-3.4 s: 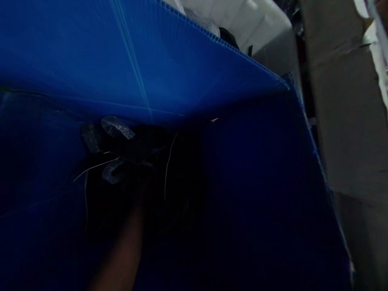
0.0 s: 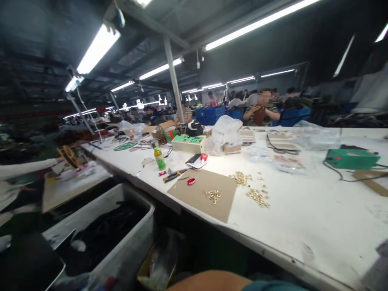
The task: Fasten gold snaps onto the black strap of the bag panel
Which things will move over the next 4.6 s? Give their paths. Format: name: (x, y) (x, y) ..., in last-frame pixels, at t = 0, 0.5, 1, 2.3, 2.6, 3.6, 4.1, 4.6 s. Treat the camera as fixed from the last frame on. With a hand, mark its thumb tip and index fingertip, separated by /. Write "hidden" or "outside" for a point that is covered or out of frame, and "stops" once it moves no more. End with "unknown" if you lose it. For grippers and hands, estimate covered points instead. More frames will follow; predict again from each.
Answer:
stack of black and beige bag panels: hidden (182, 131) (221, 134) (222, 152) stops
black and beige bag panel with straps: hidden hidden hidden (263, 252) (252, 261) hidden hidden hidden

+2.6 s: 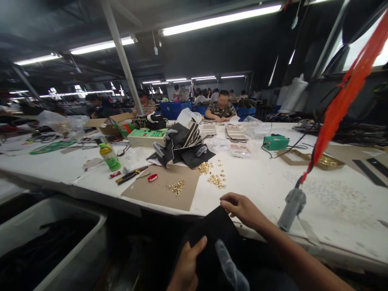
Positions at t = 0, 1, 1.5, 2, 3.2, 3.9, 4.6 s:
black and beige bag panel with straps: (209, 242) hidden hidden hidden (254, 230) (247, 231) (251, 241)
gold snap fitting: hidden hidden hidden hidden (266, 233) (257, 229) (258, 235)
right hand: (219, 204)/(218, 206) (184, 187)/(183, 188) (189, 192)/(190, 192) (197, 184)/(200, 187) (266, 237)/(266, 234) (260, 236)/(260, 232) (266, 256)/(260, 233)

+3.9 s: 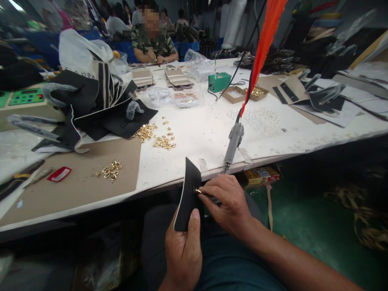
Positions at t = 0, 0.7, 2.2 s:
black and beige bag panel with straps: (189, 196) (187, 215) (185, 206)
gold snap fitting: (198, 191) (193, 206) hidden
left hand: (196, 210)/(196, 204) (186, 226)/(165, 207) (174, 175)/(175, 168)
right hand: (202, 196)/(201, 192) (204, 222)/(194, 205) (179, 174)/(181, 173)

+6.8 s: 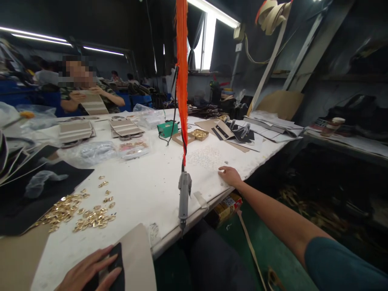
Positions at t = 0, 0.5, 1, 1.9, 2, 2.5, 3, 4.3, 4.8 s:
black and beige bag panel with straps: hidden hidden (130, 270) outside outside outside outside outside outside
small round metal snap backing: hidden hidden hidden (177, 236) (144, 260) (114, 275) (115, 274) stops
gray electric screwdriver: (184, 198) (184, 198) (184, 198) (184, 198) (184, 198) (184, 198) (184, 198) (171, 206) (140, 207)
right hand: (220, 173)/(219, 171) (219, 174)/(220, 176) (219, 175)/(222, 178) (175, 231)/(180, 230) (141, 258)/(147, 258) (116, 276)/(117, 280) (118, 274)/(122, 271) (168, 217)/(171, 213) (116, 225)/(132, 207)

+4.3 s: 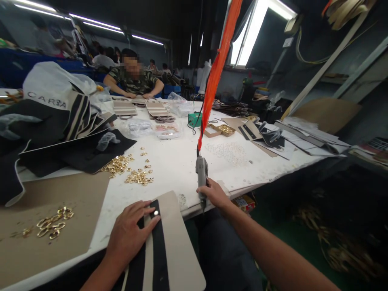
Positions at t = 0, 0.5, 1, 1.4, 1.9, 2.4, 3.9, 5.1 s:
black and beige bag panel with straps: (164, 251) (163, 257) (166, 273) (168, 275) (169, 275) (169, 274) (169, 254) outside
gray electric screwdriver: (202, 180) (187, 169) (166, 180) (159, 186) (155, 188) (149, 190) (217, 199) (197, 249)
left hand: (157, 217)/(154, 210) (157, 217)/(154, 211) (158, 221)/(155, 214) (159, 220)/(156, 214) (159, 220)/(156, 214) (159, 220)/(157, 213) (159, 218)/(156, 212) outside
right hand: (199, 188)/(200, 187) (172, 176)/(178, 169) (151, 187)/(162, 182) (140, 196)/(152, 196) (139, 198)/(152, 198) (133, 206)/(149, 202) (210, 196)/(209, 191) outside/(84, 288)

